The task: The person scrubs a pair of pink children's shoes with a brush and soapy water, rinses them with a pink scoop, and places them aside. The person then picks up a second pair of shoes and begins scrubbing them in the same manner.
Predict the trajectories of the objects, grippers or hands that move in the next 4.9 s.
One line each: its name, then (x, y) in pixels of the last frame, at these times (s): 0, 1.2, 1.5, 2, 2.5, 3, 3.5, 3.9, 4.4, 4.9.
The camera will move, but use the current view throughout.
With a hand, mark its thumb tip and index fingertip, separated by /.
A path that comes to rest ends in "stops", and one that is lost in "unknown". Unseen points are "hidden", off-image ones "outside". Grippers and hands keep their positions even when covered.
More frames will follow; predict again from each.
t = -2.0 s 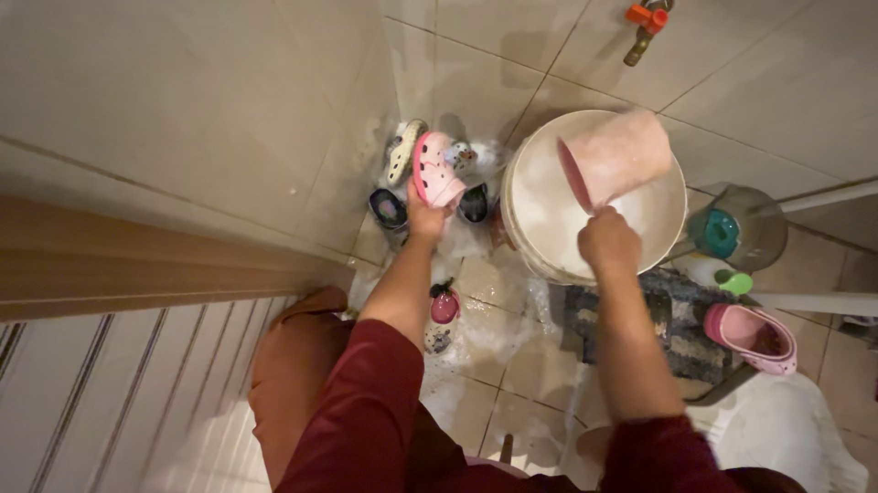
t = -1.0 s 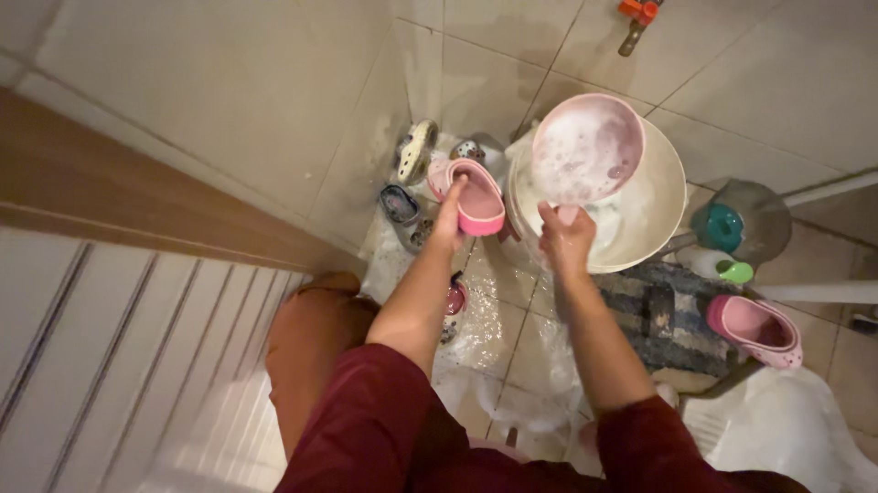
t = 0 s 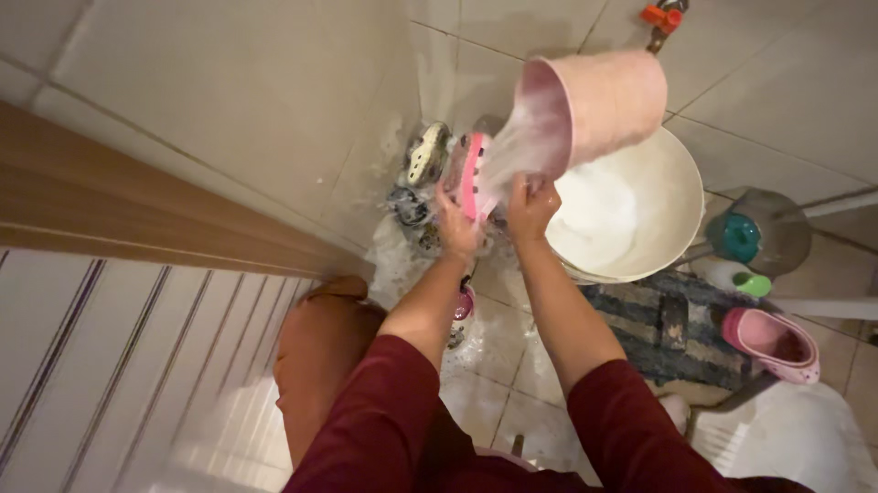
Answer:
pink water scoop: (590, 110) (603, 157) (625, 139) (584, 148) (671, 168) outside outside outside outside outside
pink child's clog: (469, 175) (468, 189) (486, 198) (468, 176) (471, 173) (616, 186) (666, 258) (671, 275) (707, 299) (674, 283)
pink child's clog: (772, 344) (772, 344) (772, 344) (772, 344) (772, 344) (772, 344) (772, 344) (772, 344) (772, 344) (742, 348)
left hand: (486, 205)/(441, 176) (483, 217)/(438, 172) (492, 233)/(452, 182) (487, 219)/(447, 185) (487, 184)/(432, 166) (578, 174)/(597, 177) (628, 232)/(647, 241) (635, 244)/(642, 255) (682, 267)/(651, 258) (660, 272)/(635, 242)
right hand: (520, 173)/(525, 185) (562, 214)/(568, 222) (532, 187)/(540, 182) (521, 207)/(530, 209) (621, 222)/(647, 216) outside outside (865, 307)/outside (689, 312)/(717, 296) (713, 337)/(704, 327)

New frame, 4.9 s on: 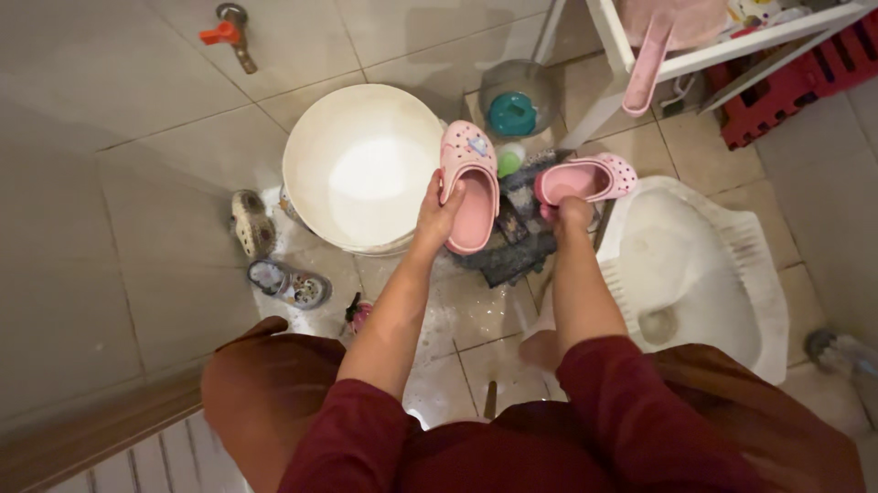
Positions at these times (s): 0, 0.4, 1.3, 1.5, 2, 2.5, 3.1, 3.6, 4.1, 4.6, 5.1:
pink child's clog: (469, 185) (482, 166) (586, 166) (581, 164) (578, 112) stops
pink child's clog: (586, 181) (528, 191) (623, 166) (629, 146) (587, 166) stops
black scrub brush: (510, 222) (510, 222) (510, 222) (510, 222) (510, 222) (503, 198) (412, 212) (273, 209) (275, 205) (377, 194) (419, 240)
grey clog with rainbow sole: (288, 283) (288, 283) (288, 283) (288, 283) (288, 283) (288, 283) (288, 283) (270, 283) (320, 277) (341, 248) (396, 232)
left hand: (461, 183)/(438, 169) (487, 170)/(474, 156) (485, 199)/(471, 187) (482, 202)/(471, 190) (480, 204)/(474, 190) (442, 210)/(439, 193) (326, 252)/(317, 246) (309, 280)/(303, 277) (335, 271)/(331, 274) (309, 258)/(326, 240) (377, 214)/(400, 208)
right hand: (561, 190)/(553, 186) (542, 208)/(531, 197) (619, 164)/(603, 159) (620, 151)/(616, 151) (621, 120)/(614, 122) (499, 203)/(507, 189) (434, 213)/(440, 170) (323, 215)/(334, 174) (320, 213)/(332, 178) (404, 186)/(407, 160) (409, 232)/(419, 194)

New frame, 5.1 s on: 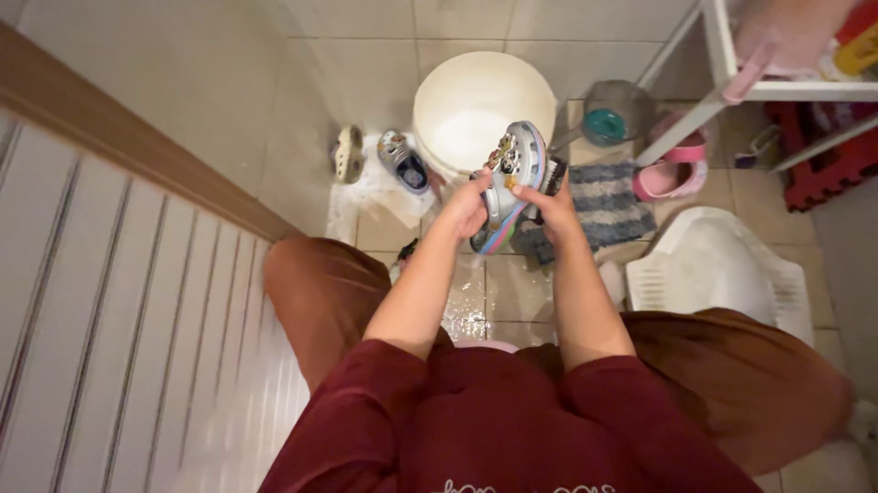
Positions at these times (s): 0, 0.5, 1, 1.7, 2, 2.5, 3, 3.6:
black scrub brush: (550, 185) (601, 191) (634, 117) (647, 122) (588, 155) (527, 185) (489, 228) (508, 187)
grey clog with rainbow sole: (508, 185) (557, 189) (516, 124) (507, 133) (502, 142) (496, 187) (461, 182) (485, 190)
left hand: (487, 168)/(506, 173) (565, 222)/(526, 174) (528, 148)/(506, 131) (516, 145)/(499, 138) (502, 156)/(503, 150) (479, 183)/(503, 183) (455, 179)/(478, 176) (472, 188)/(495, 186)
right hand: (517, 191)/(537, 162) (585, 174)/(573, 171) (622, 131)/(641, 129) (634, 130)/(645, 129) (603, 156)/(589, 145) (512, 177)/(523, 155) (479, 219)/(490, 194) (501, 172)/(514, 150)

